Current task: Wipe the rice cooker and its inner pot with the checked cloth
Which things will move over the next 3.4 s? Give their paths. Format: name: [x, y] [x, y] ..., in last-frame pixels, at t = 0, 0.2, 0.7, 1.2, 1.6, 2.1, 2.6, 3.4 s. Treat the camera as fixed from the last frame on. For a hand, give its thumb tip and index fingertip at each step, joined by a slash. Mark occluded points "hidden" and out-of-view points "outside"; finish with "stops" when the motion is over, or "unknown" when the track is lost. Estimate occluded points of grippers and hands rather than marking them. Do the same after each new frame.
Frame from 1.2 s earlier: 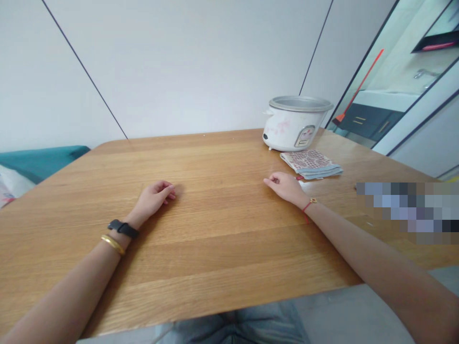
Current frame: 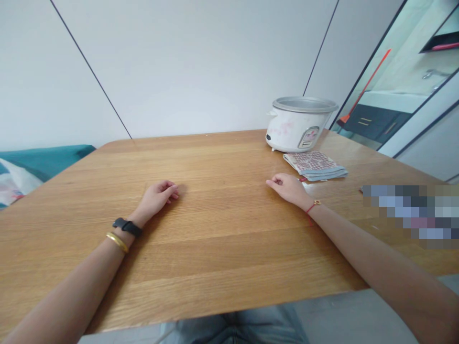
left hand: [181, 186]/[176, 190] [180, 186]/[176, 190] [181, 186]/[176, 190] [181, 186]/[176, 191] [180, 186]/[177, 191] [173, 177]/[177, 190] [173, 171]/[188, 182] [189, 154]/[238, 148]

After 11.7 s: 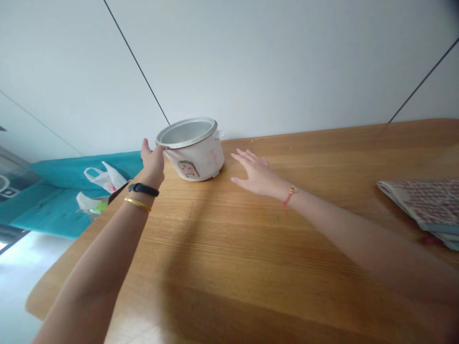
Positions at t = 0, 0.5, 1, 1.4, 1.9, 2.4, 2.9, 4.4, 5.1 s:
red checked cloth: [429, 207] [381, 212] [252, 247] [186, 209] [187, 203] stops
left hand: [165, 148]/[147, 141] [220, 221]/[218, 201] [254, 281]/[245, 246] [196, 213]/[192, 200] [223, 221]/[222, 206] [225, 219]/[225, 215] [230, 223]/[227, 219] [234, 228]/[229, 223] [235, 229]/[230, 223]
right hand: [233, 178]/[233, 155] [324, 238]/[333, 218] [336, 285]/[321, 258] [341, 260]/[332, 245] [349, 239]/[346, 226] [398, 224]/[367, 231] [371, 225]/[357, 235] [343, 232]/[347, 239] [344, 232]/[342, 231]

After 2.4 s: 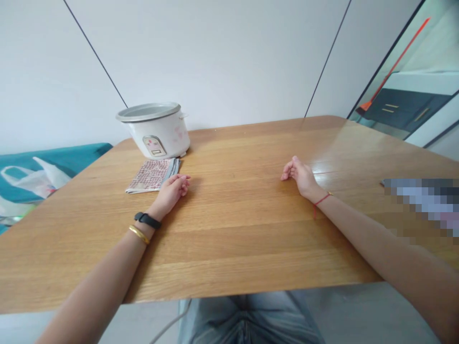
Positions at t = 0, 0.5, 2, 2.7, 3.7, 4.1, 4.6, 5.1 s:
left hand: [190, 179]/[190, 180] [193, 181]/[192, 183] [197, 183]/[194, 185] [198, 183]/[195, 186] [201, 189]/[197, 187] stops
right hand: [294, 158]/[285, 173] [283, 163]/[281, 178] [272, 175]/[276, 182] [273, 175]/[274, 179] stops

